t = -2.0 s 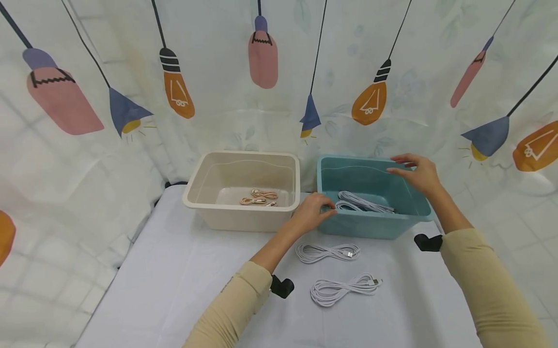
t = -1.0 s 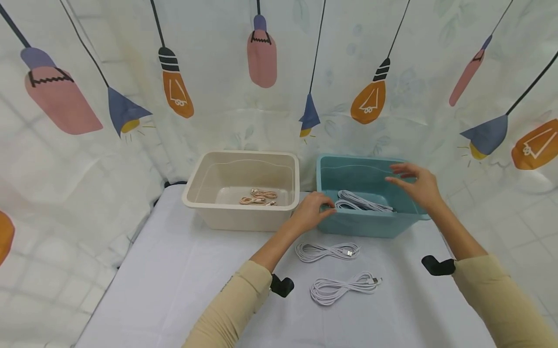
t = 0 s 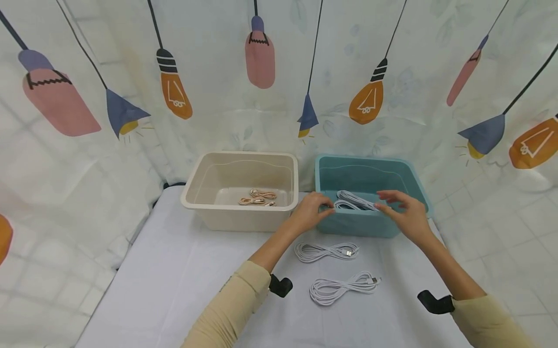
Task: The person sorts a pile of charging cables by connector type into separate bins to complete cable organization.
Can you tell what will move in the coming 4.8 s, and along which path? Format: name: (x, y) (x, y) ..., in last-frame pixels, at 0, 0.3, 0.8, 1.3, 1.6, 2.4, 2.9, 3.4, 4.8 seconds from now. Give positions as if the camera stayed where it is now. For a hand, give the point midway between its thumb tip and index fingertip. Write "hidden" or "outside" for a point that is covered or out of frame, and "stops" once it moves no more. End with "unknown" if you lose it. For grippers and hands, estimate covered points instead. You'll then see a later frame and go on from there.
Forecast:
coiled white charging cable: (326, 251) (326, 251) (326, 251) (326, 251) (326, 251) (325, 251) (325, 251) (329, 253) (344, 254)
right hand: (371, 201) (362, 216) (350, 232) (341, 244) (335, 249) (324, 255) (325, 257) (329, 257) (348, 258)

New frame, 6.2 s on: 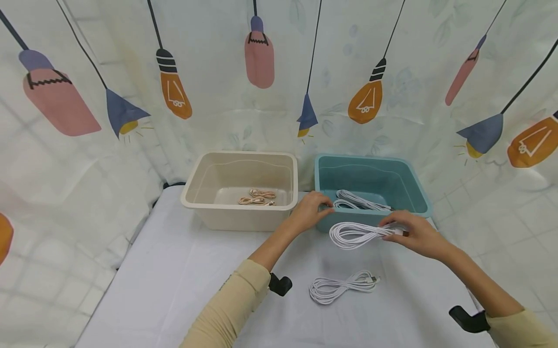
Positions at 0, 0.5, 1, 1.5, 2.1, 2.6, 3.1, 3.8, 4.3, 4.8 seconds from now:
coiled white charging cable: (366, 233) (373, 215) (374, 193) (374, 177) (376, 166) (358, 201) stops
right hand: (377, 236) (385, 219) (386, 197) (384, 182) (385, 170) (382, 164) (382, 172) (383, 191) (377, 210) (364, 230)

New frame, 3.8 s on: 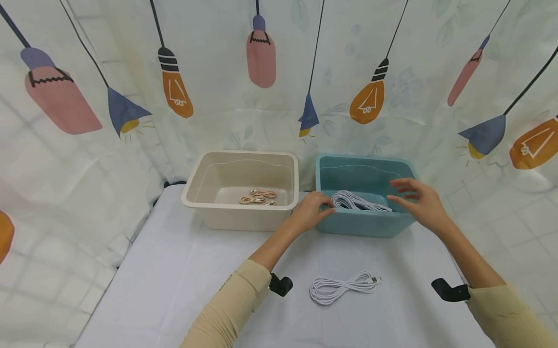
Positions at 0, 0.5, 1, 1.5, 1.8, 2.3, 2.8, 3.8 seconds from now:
coiled white charging cable: (344, 287) (344, 287) (344, 287) (344, 287) (344, 287) (342, 287) (342, 285) (352, 269)
right hand: (384, 191) (378, 211) (365, 230) (352, 257) (346, 273) (341, 288) (342, 287) (355, 272)

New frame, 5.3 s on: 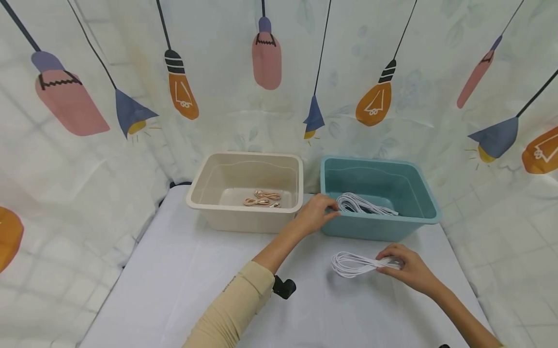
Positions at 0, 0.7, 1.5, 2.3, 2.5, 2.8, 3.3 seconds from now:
coiled white charging cable: (365, 264) (373, 251) (381, 223) (387, 194) (388, 188) (388, 179) (365, 204)
right hand: (372, 269) (381, 255) (392, 228) (395, 198) (395, 192) (395, 184) (395, 171)

